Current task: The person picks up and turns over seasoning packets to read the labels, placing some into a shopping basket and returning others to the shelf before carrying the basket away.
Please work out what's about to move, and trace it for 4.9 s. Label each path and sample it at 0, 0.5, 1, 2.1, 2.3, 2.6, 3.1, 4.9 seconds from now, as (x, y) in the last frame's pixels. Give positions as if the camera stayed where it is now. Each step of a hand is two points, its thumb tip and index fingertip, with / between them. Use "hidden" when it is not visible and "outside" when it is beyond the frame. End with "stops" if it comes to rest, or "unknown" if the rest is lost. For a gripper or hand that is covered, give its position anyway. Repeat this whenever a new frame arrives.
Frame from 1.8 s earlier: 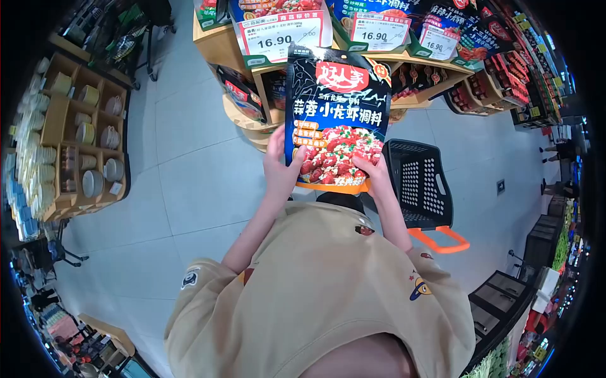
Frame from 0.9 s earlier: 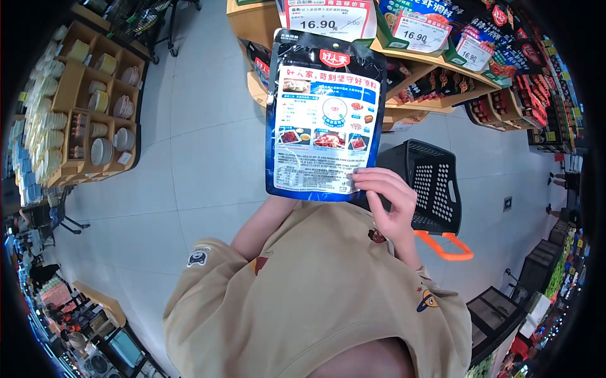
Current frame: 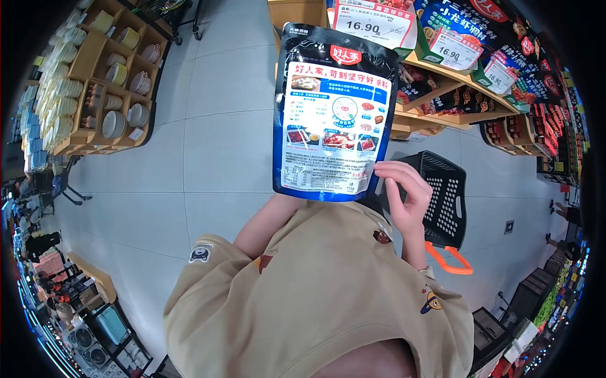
garlic crayfish seasoning packet with orange bottom: (335, 114) (337, 121) (336, 120) (384, 100) (396, 62) outside outside outside
right hand: (389, 178)/(382, 173) (394, 173)/(388, 169) (383, 184)/(378, 161) (414, 132)/(414, 115) (425, 98)/(428, 95) outside outside (456, 266)/(455, 268)

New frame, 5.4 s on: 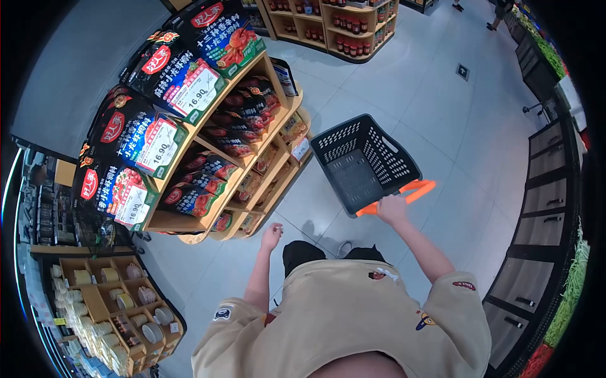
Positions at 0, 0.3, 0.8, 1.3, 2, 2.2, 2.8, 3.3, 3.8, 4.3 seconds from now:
black shopping basket with orange handle: (365, 164) (367, 141) (367, 98) (357, 88) (350, 97) stops
thirteen-spice seasoning packet with green bottom: (223, 36) (223, 36) (223, 36) (223, 36) (223, 36) (223, 36) (219, 25) (239, 38) (262, 55) (260, 59)
left hand: (278, 229)/(280, 227) (288, 285)/(289, 285) (304, 208)/(306, 210) (317, 185)/(318, 187) (349, 203)/(349, 206) (343, 213)/(344, 215) (310, 209)/(311, 209) (247, 91)/(241, 87) (261, 89)/(265, 86) (259, 92)/(262, 89)
right hand: (380, 203)/(385, 207) (357, 170)/(361, 175) (365, 113)/(372, 118) (382, 100)/(388, 101) (342, 74)/(338, 72) (279, 31)/(273, 24) (235, 17)/(234, 21) (255, 22)/(257, 27) (294, 36)/(287, 45) (301, 54)/(291, 59)

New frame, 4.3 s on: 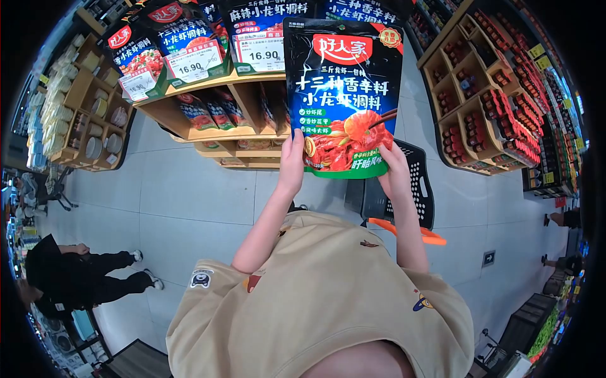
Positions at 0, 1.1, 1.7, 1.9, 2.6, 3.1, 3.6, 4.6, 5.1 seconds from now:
thirteen-spice seasoning packet with green bottom: (343, 101) (290, 140) (292, 140) (294, 141) (297, 141) (357, 174) (378, 174) (275, 158) (286, 148)
thirteen-spice seasoning packet with green bottom: (365, 11) (365, 11) (365, 11) (365, 11) (365, 11) (365, 11) (365, 11) (359, 15) outside
left hand: (299, 131)/(311, 127) (321, 145)/(336, 163) (327, 143)/(338, 162) (328, 144)/(340, 162) (321, 144)/(338, 164) (342, 167)/(343, 171) (337, 160)/(335, 160) (257, 170)/(267, 171) (257, 168)/(268, 168)
right hand: (384, 144)/(372, 133) (308, 228)/(300, 223) (310, 226)/(305, 222) (311, 225)/(307, 221) (323, 207)/(316, 204) (428, 150)/(398, 145) (425, 143)/(415, 142) (380, 26)/(379, 29) (410, 12)/(402, 11)

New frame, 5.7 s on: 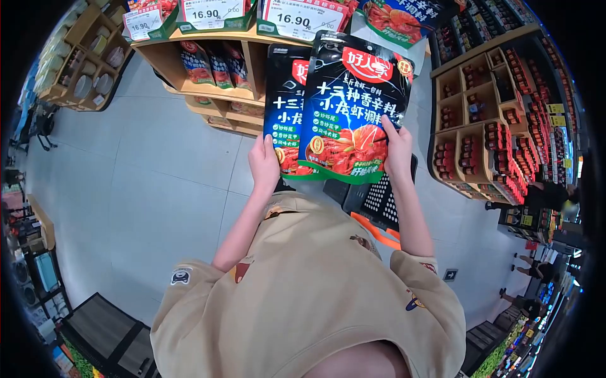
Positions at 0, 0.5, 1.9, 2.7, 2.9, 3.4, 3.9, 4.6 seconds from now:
thirteen-spice seasoning packet with green bottom: (292, 113) (298, 118) (302, 128) (301, 129) (301, 128) (302, 128) (315, 132) (320, 146)
thirteen-spice seasoning packet with green bottom: (356, 110) (361, 119) (383, 152) (385, 159) (385, 158) (385, 160) (396, 164) (332, 153)
left hand: (267, 137)/(275, 137) (275, 138)/(282, 138) (282, 141)/(287, 150) (283, 142)/(287, 149) (282, 143)/(287, 149) (281, 143)/(286, 150) (281, 145)/(286, 149) (286, 157)/(294, 160)
right hand: (386, 118)/(381, 119) (388, 130)/(382, 130) (358, 150)/(358, 159) (369, 148)/(358, 167) (379, 153)/(356, 168) (371, 153)/(353, 167) (377, 159)/(361, 168) (370, 157)/(367, 156)

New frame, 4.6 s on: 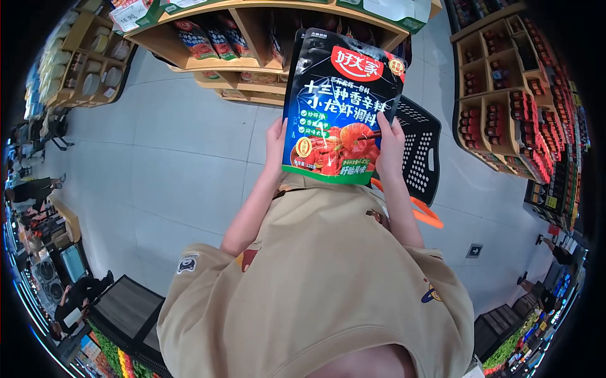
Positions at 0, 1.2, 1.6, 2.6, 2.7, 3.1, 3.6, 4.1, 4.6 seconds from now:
thirteen-spice seasoning packet with green bottom: (331, 108) (427, 159) (411, 155) (369, 153) (369, 153) (369, 153) (369, 153) hidden hidden
thirteen-spice seasoning packet with green bottom: (343, 113) (426, 166) (410, 157) (369, 154) (369, 154) (369, 154) (369, 154) hidden hidden
left hand: (289, 119)/(299, 122) (307, 191)/(307, 185) (281, 249)/(281, 249) (285, 280)/(287, 279) (284, 277)/(286, 277) (277, 247)/(280, 246) (252, 189)/(255, 189) (230, 170)/(234, 170) (228, 166)/(232, 166)
right hand: (381, 115)/(378, 114) (463, 171)/(462, 172) (427, 158)/(428, 159) (374, 159)/(372, 160) (372, 158)/(370, 158) (374, 158)/(369, 158) (379, 79)/(372, 76) outside unknown

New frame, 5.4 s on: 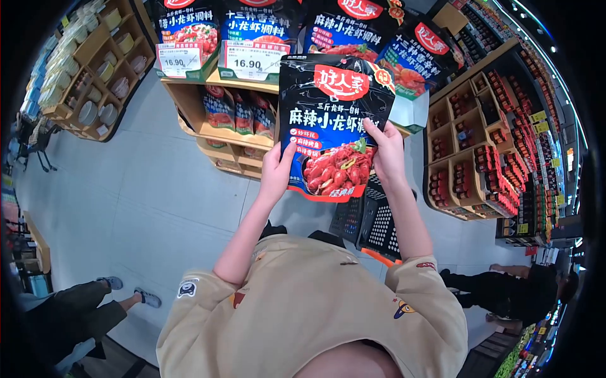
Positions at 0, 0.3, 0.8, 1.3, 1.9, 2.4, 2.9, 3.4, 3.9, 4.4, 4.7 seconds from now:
mala crayfish seasoning packet with red bottom: (335, 126) (313, 141) (334, 150) (306, 165) (305, 168) (306, 169) (303, 168) (303, 168) (304, 171) (310, 179) (311, 185)
left hand: (292, 145)/(300, 146) (279, 155)/(290, 155) (308, 164)/(290, 148) (293, 167)/(319, 165) (292, 167)/(318, 163) unknown
right hand: (370, 121)/(365, 116) (350, 179)/(343, 179) (357, 192)/(352, 191) (290, 244)/(286, 236) (292, 249)/(289, 245) (291, 249)/(288, 247) (288, 248)/(287, 246) (287, 249)/(284, 246) (293, 244)/(289, 240) (356, 161)/(356, 144) (344, 148)/(346, 128)

